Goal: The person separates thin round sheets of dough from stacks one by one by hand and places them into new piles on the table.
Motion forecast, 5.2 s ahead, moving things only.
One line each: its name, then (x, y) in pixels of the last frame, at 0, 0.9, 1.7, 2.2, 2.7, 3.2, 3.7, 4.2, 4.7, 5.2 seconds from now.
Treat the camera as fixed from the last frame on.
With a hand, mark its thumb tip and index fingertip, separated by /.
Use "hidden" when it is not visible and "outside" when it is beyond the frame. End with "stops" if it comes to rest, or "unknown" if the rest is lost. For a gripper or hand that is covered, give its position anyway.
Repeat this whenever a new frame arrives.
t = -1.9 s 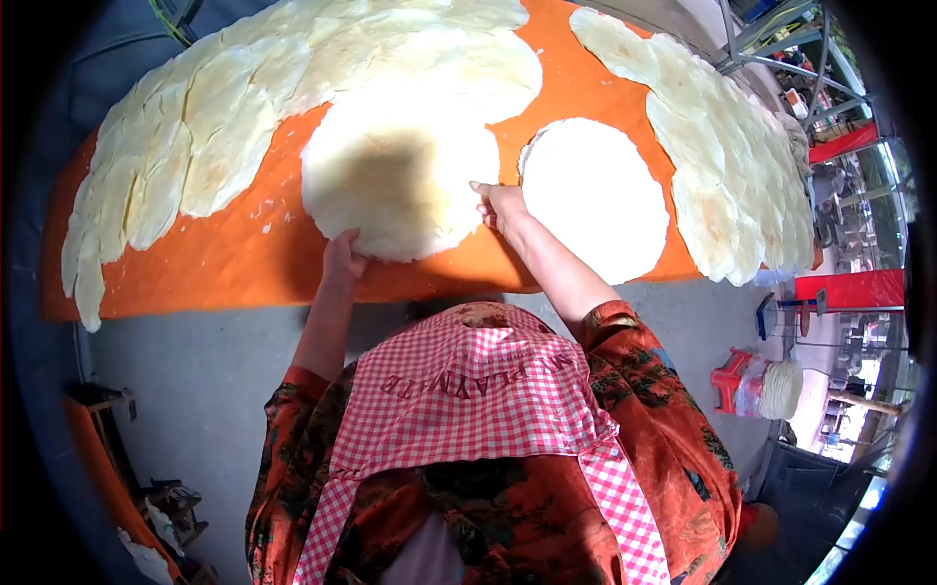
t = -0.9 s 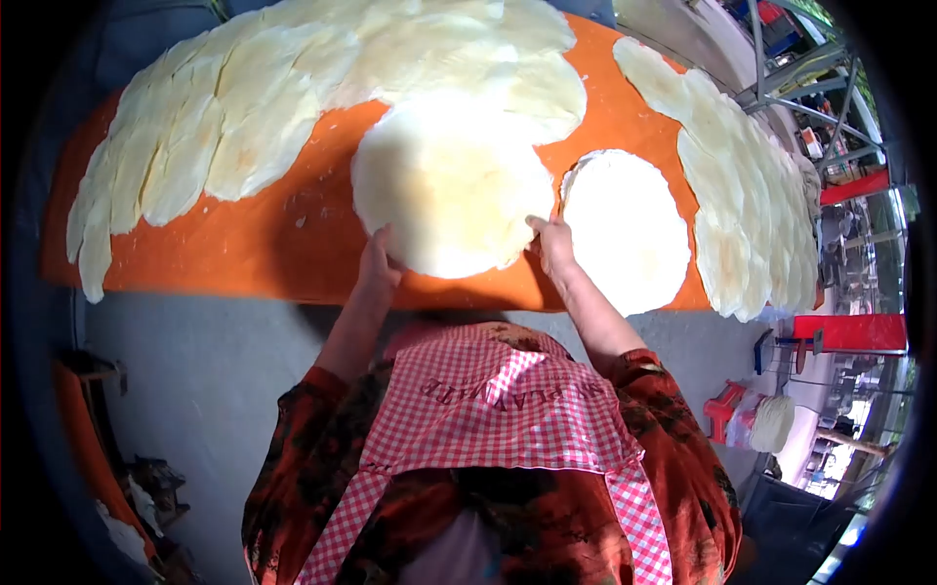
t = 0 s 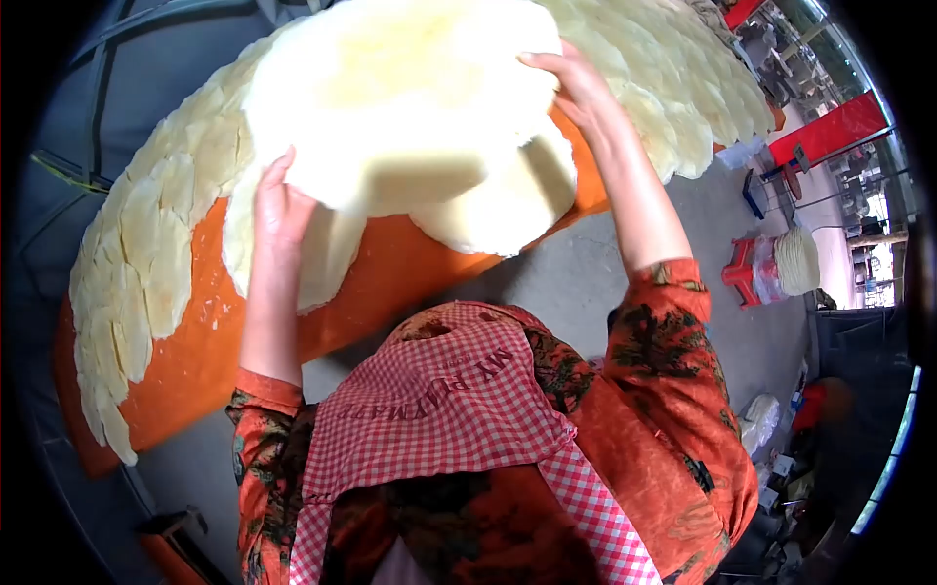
thin bunch of round dough sheets: (403, 99) (477, 165) (462, 162) stops
thin bunch of round dough sheets: (310, 252) (310, 252) (211, 255) (208, 286) (225, 286) (219, 285) (222, 284) (196, 265) (170, 294) (233, 274)
left hand: (288, 148)/(303, 136) (443, 237)/(441, 210) (199, 319)/(210, 300) (245, 328)/(240, 308) (267, 327)/(261, 314) (242, 334)/(254, 316) (264, 324)/(269, 314) (265, 324)/(271, 315) (218, 329)/(211, 315) (238, 316)/(240, 311)
right hand: (523, 57)/(513, 38) (533, 185)/(538, 159) (291, 265)/(276, 259) (272, 321)/(260, 300) (268, 258)/(267, 257) (281, 297)/(284, 296) (275, 307)/(268, 294) (251, 287)/(239, 287) (243, 271)/(233, 271) (265, 172)/(268, 137)

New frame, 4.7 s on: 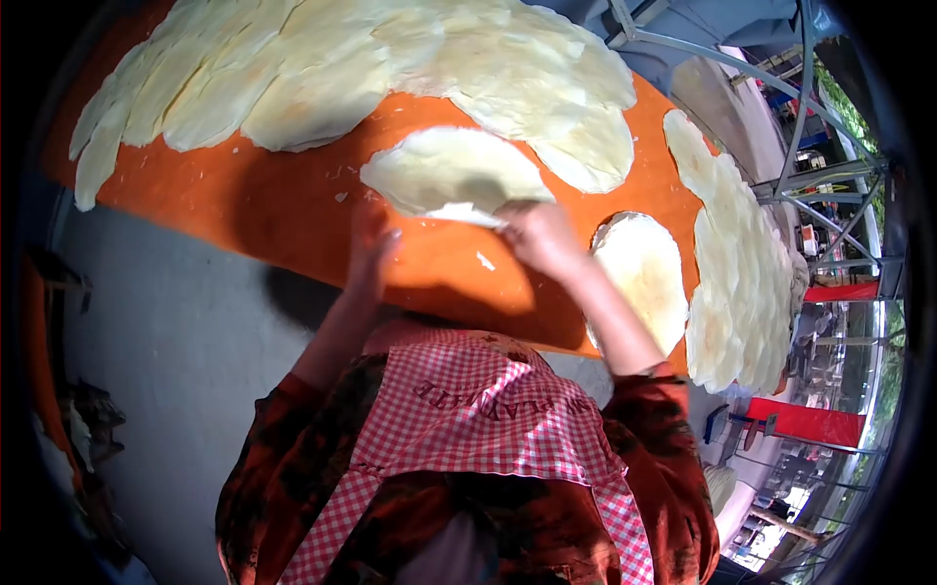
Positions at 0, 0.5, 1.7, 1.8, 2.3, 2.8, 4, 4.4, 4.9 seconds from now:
thin bunch of round dough sheets: (457, 175) (478, 213) (480, 227) (497, 226) (679, 280) (649, 301) (646, 286) (652, 280) (650, 263)
left hand: (393, 229)/(384, 202) (394, 224)/(393, 219) (388, 254)/(397, 235) (405, 247)/(414, 228) (623, 294)/(624, 284) (605, 312)/(602, 312) (625, 205)/(615, 191) (631, 231)/(637, 211) (648, 244)/(654, 238)
right hand: (508, 229)/(499, 219) (568, 166)/(591, 145) (537, 261)/(547, 244) (562, 254)/(574, 232) (719, 315)/(726, 299) (679, 322)/(686, 314) (671, 356)/(662, 356) (661, 347)/(664, 349) (655, 344)/(664, 351)

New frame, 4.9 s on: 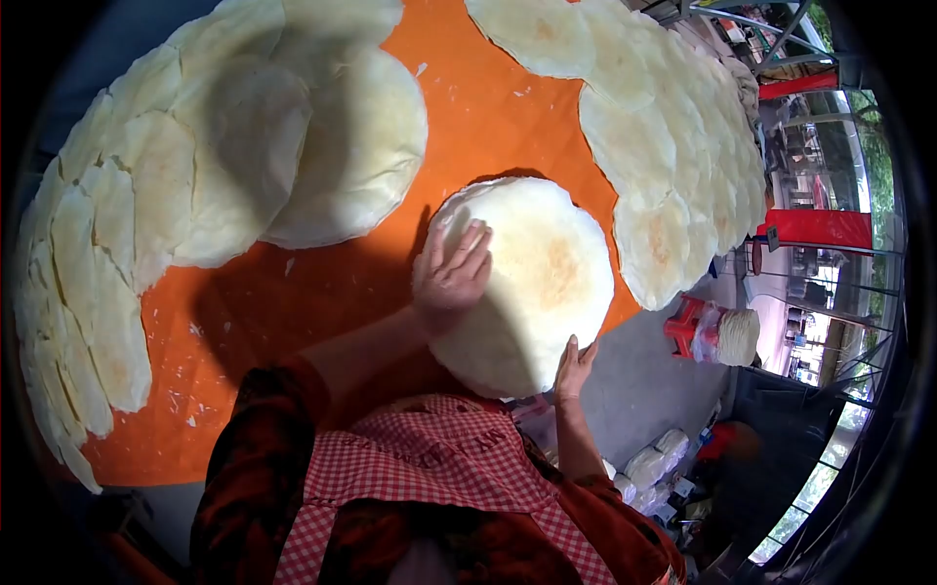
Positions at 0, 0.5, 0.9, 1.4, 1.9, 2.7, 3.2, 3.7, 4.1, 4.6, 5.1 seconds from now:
bunch of wrinkled dough sheets: (234, 158) (234, 158) (234, 158) (147, 179) (246, 150) (80, 99) (131, 124) (203, 52) (216, 53) (293, 51) (277, 53)
left hand: (481, 274)/(489, 254) (475, 295)/(483, 258) (212, 310)/(199, 305) (209, 310)/(193, 304) (206, 316)/(192, 307) (167, 284)/(155, 276) (175, 278)/(162, 270) stops
right hand: (573, 340)/(592, 333) (545, 314)/(569, 288) (335, 139)/(337, 138) (155, 174)/(158, 168) (278, 127)/(305, 124) unknown

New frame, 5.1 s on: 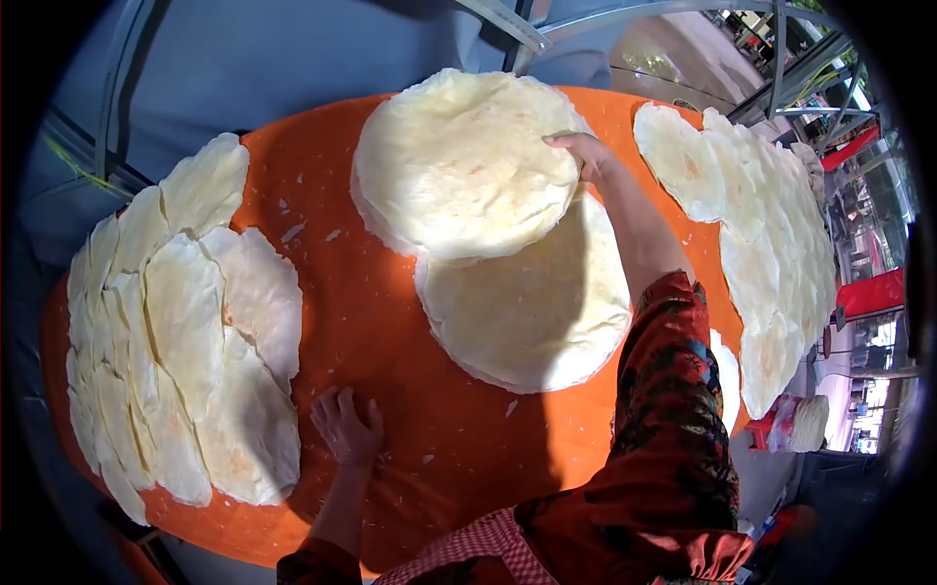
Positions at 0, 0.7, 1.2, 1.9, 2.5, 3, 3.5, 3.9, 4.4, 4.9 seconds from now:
bunch of wrinkled dough sheets: (468, 164) (467, 97) (492, 154) (542, 264) (458, 466) (430, 517) (451, 542) (490, 508) (473, 509) (485, 468)
thick stack of round dough sheets: (523, 295) (523, 295) (523, 295) (527, 277) (450, 443) stops
left hand: (369, 404)/(350, 392) (370, 404)/(351, 393) (369, 405)/(351, 393) (367, 408)/(348, 398) (315, 450)/(313, 447) (345, 491)/(328, 481) (369, 520)/(360, 518) (403, 553)/(387, 548) (355, 464)/(346, 463) (419, 547)/(415, 538)
right hand: (547, 142)/(545, 138) (580, 82)/(574, 83) (573, 153)/(569, 150) (613, 308)/(615, 308) (480, 531)/(475, 516) outside (368, 575)/(392, 528) (519, 491)/(528, 471) (422, 503)/(421, 489) (423, 442)/(442, 431)

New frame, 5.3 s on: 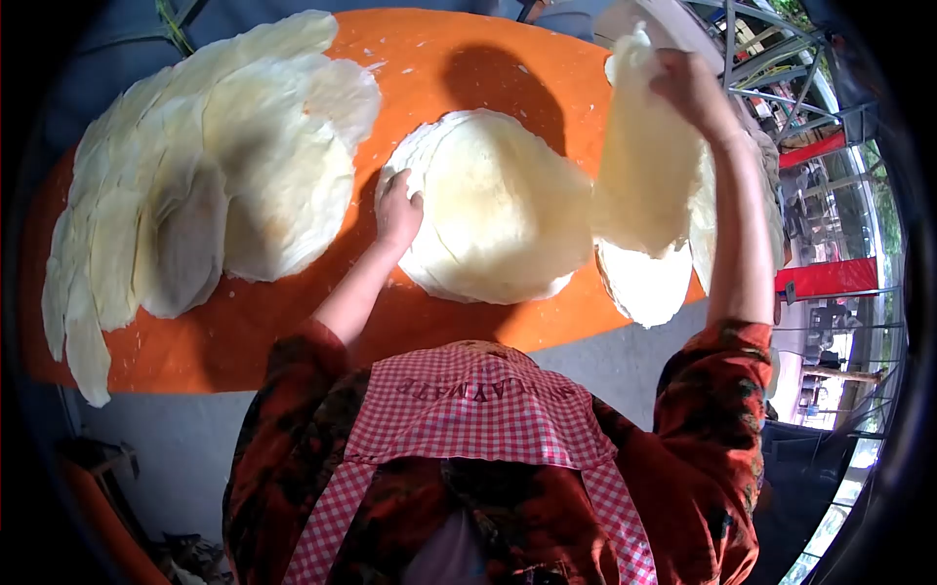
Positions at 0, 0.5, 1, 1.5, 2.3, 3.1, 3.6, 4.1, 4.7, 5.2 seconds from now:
bunch of wrinkled dough sheets: (647, 146) (530, 211) (685, 111) (494, 212) (500, 215) (496, 211) (498, 216) (546, 138) (495, 211) (495, 211)
left hand: (416, 194)/(406, 174) (466, 227)/(450, 216) (445, 236)/(433, 228) (430, 248)/(442, 244) (421, 238)/(438, 240) (433, 246)/(441, 245) (437, 248)/(450, 248) (415, 233)/(408, 226) (446, 270)/(444, 256) (446, 261)/(439, 245)
right hand: (655, 85)/(648, 79) (494, 234)/(494, 216) (705, 98)/(701, 91) (475, 282)/(476, 247) (511, 275)/(501, 260) (482, 281)/(484, 247) (480, 301)/(487, 260) (608, 176)/(600, 163) (487, 266)/(481, 246) (486, 265)/(481, 244)

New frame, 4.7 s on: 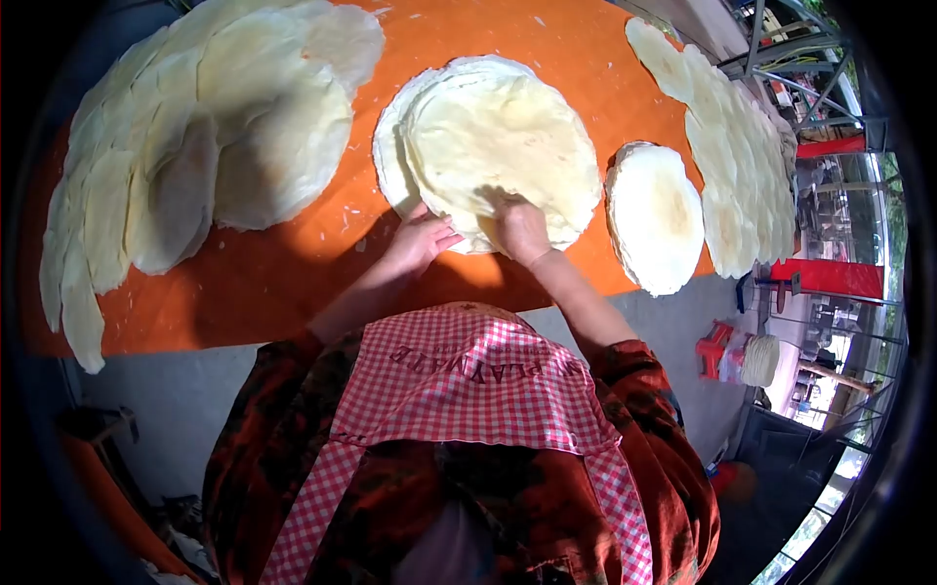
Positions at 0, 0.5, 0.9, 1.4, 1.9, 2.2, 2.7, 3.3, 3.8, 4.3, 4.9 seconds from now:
bunch of wrinkled dough sheets: (502, 158) (502, 158) (499, 158) (597, 68) (502, 143) (496, 148) (567, 48) (522, 128) (516, 147) (545, 98) (608, 93)
left hand: (445, 218)/(445, 203) (446, 208)/(439, 192) (448, 212)/(437, 193) (448, 203)/(441, 196) (445, 204)/(441, 201) (445, 201)/(444, 197) (424, 186)/(416, 176) (451, 190)/(439, 188) (460, 194)/(457, 190) (473, 199)/(451, 178) (456, 135)/(414, 105)
right hand: (491, 216)/(485, 194) (490, 215)/(485, 192) (459, 230)/(476, 192) (666, 50)/(673, 46) (507, 200)/(496, 183) (489, 226)/(485, 194) (644, 92)/(628, 71) (526, 185)/(512, 170) (506, 221)/(505, 192) (601, 106)/(601, 102) (683, 77)/(679, 69)

